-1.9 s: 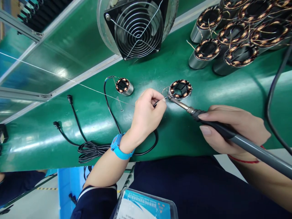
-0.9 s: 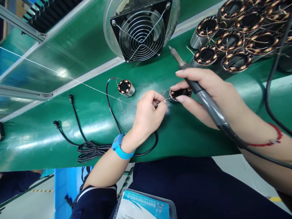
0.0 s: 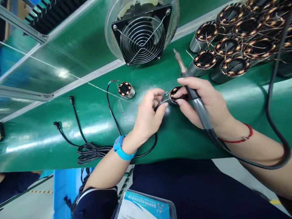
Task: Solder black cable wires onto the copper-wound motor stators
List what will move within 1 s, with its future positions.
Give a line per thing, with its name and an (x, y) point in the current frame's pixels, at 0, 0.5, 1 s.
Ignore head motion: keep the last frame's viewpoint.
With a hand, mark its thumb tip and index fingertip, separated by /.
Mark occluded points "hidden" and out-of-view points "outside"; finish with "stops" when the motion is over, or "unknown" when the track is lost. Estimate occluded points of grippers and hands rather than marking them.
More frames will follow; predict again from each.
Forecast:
soldering iron: (195, 99) (185, 106) (186, 106)
copper-wound motor stator: (178, 95) (175, 105) (175, 106)
left hand: (164, 103)/(165, 95) (162, 102)/(157, 104) (164, 99)/(162, 105)
right hand: (179, 100)/(174, 82) (171, 109)/(164, 92) (171, 103)/(164, 92)

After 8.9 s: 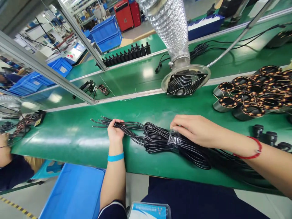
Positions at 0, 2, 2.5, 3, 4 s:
bundle of black cables: (169, 141) hidden (86, 105) (132, 129) (151, 133)
clear plastic wrap: (174, 139) hidden hidden outside (210, 111)

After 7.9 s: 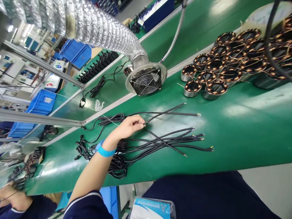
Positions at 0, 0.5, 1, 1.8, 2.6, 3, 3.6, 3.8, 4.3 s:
soldering iron: hidden hidden hidden (181, 110) (181, 112) (180, 111) (182, 109) (181, 110) (207, 100)
copper-wound motor stator: (192, 89) (192, 89) (192, 89) (169, 112) (172, 111) (171, 112) (173, 110) (173, 110) (176, 104)
left hand: (145, 127)/(145, 129) (153, 138)/(156, 137) (154, 112)/(154, 110) (150, 107)/(150, 105) (162, 106)/(157, 113) (166, 105)/(163, 111) (173, 115)/(166, 119) (172, 118)/(171, 121) (167, 121)/(165, 121)

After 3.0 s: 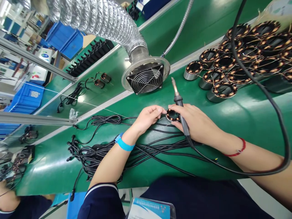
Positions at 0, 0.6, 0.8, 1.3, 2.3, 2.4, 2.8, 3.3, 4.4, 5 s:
soldering iron: (182, 114) (184, 112) (183, 113) (217, 105) (212, 110) (204, 118) (203, 119) (199, 106) (203, 129) (205, 129)
copper-wound motor stator: (172, 115) (175, 113) (174, 113) (179, 107) (179, 107) (179, 107) (179, 107) (178, 108) (173, 110) (173, 110)
left hand: (167, 108)/(164, 113) (174, 120)/(167, 123) (174, 122)/(172, 125) (167, 125)/(165, 125) (171, 115)/(164, 115) (174, 115)/(167, 116) (184, 122)/(173, 126) (163, 116)/(163, 118) (160, 115)/(158, 118) (160, 115)/(158, 118)
right hand: (172, 120)/(167, 109) (172, 118)/(170, 105) (173, 117)/(169, 104) (196, 105)/(197, 92) (187, 114)/(190, 99) (180, 120)/(183, 103) (180, 123)/(186, 108) (179, 112)/(183, 93) (189, 126)/(186, 127) (191, 127)/(188, 124)

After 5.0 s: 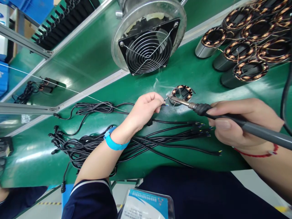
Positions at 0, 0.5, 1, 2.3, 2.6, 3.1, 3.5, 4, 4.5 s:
soldering iron: (230, 121) (225, 110) (196, 100) (194, 101) (187, 97) (236, 116) (229, 130) (227, 129) (221, 115)
right hand: (208, 118)/(202, 114) (197, 110)/(197, 89) (180, 101)/(171, 87) (175, 103)/(173, 85) (172, 97)/(166, 82) (202, 113)/(206, 96) (197, 122)/(201, 116) (196, 122)/(201, 115) (189, 106)/(182, 89)

